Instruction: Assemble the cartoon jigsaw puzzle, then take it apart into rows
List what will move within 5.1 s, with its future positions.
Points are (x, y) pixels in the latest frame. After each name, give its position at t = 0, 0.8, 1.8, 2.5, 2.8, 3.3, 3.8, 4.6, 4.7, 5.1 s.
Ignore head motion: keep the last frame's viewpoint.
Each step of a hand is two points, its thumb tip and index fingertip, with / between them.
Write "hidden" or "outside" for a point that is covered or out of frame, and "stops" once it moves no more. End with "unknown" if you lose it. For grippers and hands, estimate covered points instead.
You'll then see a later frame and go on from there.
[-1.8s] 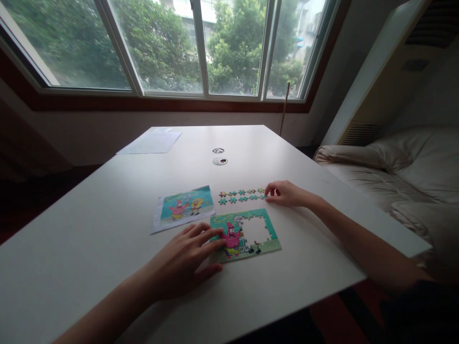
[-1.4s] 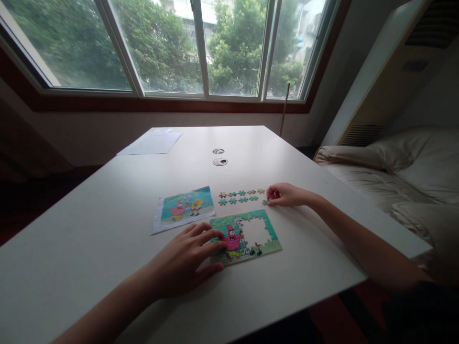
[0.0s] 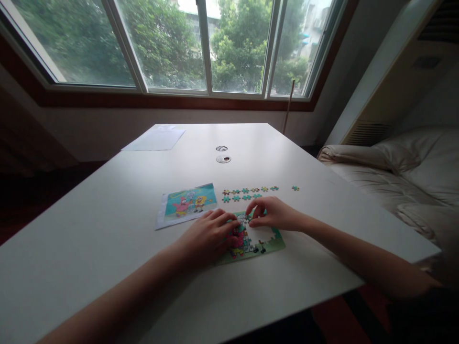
teal and yellow jigsaw piece: (274, 188) (274, 188) (274, 188) (274, 188) (277, 191) (277, 194) (261, 209) (249, 233) stops
left hand: (237, 239)/(244, 226) (237, 239)/(244, 225) (236, 244)/(245, 231) (235, 245)/(243, 231) (235, 247)/(244, 232) (234, 246)/(243, 234) (234, 246)/(243, 237) (236, 263)/(246, 249) stops
right hand: (250, 226)/(248, 217) (249, 219)/(248, 218) (250, 225)/(248, 221) (279, 190)/(274, 189) (280, 193)/(279, 192) (282, 195)/(278, 194) (262, 211)/(259, 208) (254, 236)/(249, 235) stops

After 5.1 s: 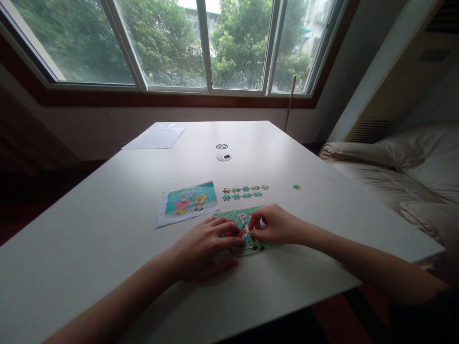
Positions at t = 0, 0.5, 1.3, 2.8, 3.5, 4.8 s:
teal patterned jigsaw piece: (297, 187) (297, 187) (297, 187) (271, 192) (268, 194) (246, 227)
right hand: (256, 233)/(252, 234) (256, 234)/(253, 234) (255, 234)/(252, 233) (276, 193)/(275, 193) (275, 194)/(273, 194) (249, 227)/(248, 225)

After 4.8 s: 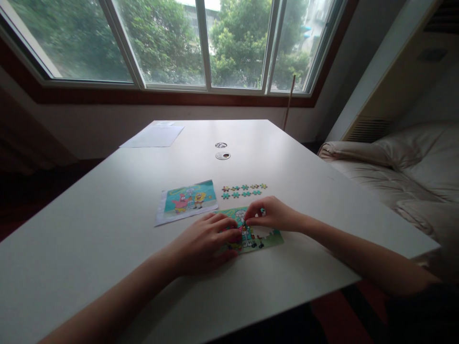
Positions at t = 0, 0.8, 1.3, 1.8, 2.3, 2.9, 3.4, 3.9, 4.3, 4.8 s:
yellow patterned jigsaw piece: (254, 186) (254, 186) (254, 186) (254, 186) (254, 186) (256, 187) (256, 202) (250, 225) stops
left hand: (235, 254)/(244, 238) (236, 252)/(244, 239) (238, 248)/(248, 231) (237, 247)/(246, 233) stops
right hand: (248, 225)/(247, 223) (261, 201)/(258, 199) (269, 190)/(262, 185) (269, 192)/(268, 188) (263, 185)/(258, 182) (258, 187)/(258, 186) (260, 203)/(255, 204) (250, 226)/(249, 223) (250, 227)/(249, 225) (256, 210)/(253, 211)

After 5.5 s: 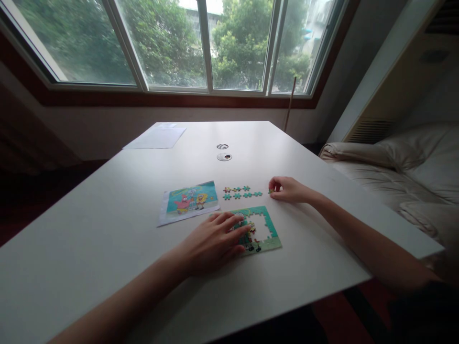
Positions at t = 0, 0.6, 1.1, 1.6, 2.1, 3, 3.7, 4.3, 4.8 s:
yellow and green jigsaw piece: (271, 191) (260, 204) (255, 221) (254, 224) stops
green and yellow jigsaw piece: (237, 189) (237, 189) (237, 189) (237, 189) (237, 189) (237, 189) (241, 190) (260, 220) (262, 219)
left hand: (243, 247)/(254, 230) (247, 249)/(254, 232) (242, 250)/(253, 234) (243, 250)/(254, 234) (244, 250)/(254, 233) (242, 251)/(253, 234) (241, 251)/(251, 236) (241, 260)/(250, 246) (242, 259)/(251, 244)
right hand: (274, 195)/(271, 191) (263, 208)/(264, 205) (259, 224)/(257, 222) (259, 225)/(258, 225) (258, 226)/(259, 226) (242, 188)/(240, 186) (245, 195)/(238, 188) (262, 221)/(262, 217) (266, 222)/(262, 219)

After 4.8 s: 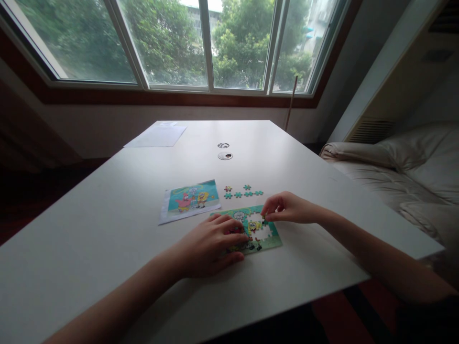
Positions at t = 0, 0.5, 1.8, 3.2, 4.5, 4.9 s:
green and yellow jigsaw piece: (263, 218) (263, 218) (260, 229) hidden (259, 227) (259, 227)
red and yellow jigsaw piece: (228, 188) (228, 188) (228, 188) (253, 231) (255, 236) (255, 236)
right hand: (267, 221)/(263, 218) (267, 220)/(262, 218) (263, 232)/(261, 228) (257, 231)/(258, 228) (252, 188)/(251, 187) (248, 192)/(249, 187)

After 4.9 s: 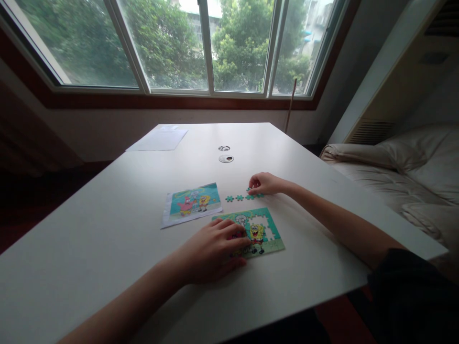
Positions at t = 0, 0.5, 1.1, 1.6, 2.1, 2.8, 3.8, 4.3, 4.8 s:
teal jigsaw piece: (250, 190) (270, 226) (270, 233) stops
teal jigsaw piece: (260, 196) (260, 196) (260, 196) (260, 196) (260, 196) (260, 196) (270, 201) (268, 205) (268, 208)
left hand: (245, 263)/(255, 247) (260, 271)/(267, 246) stops
right hand: (250, 195)/(251, 190) (275, 227)/(276, 225) (272, 234)/(270, 232) (271, 234)/(270, 231) (271, 236)/(270, 234) (274, 208)/(273, 208) (267, 200)/(263, 198) (269, 204)/(264, 200) (270, 208)/(265, 204)

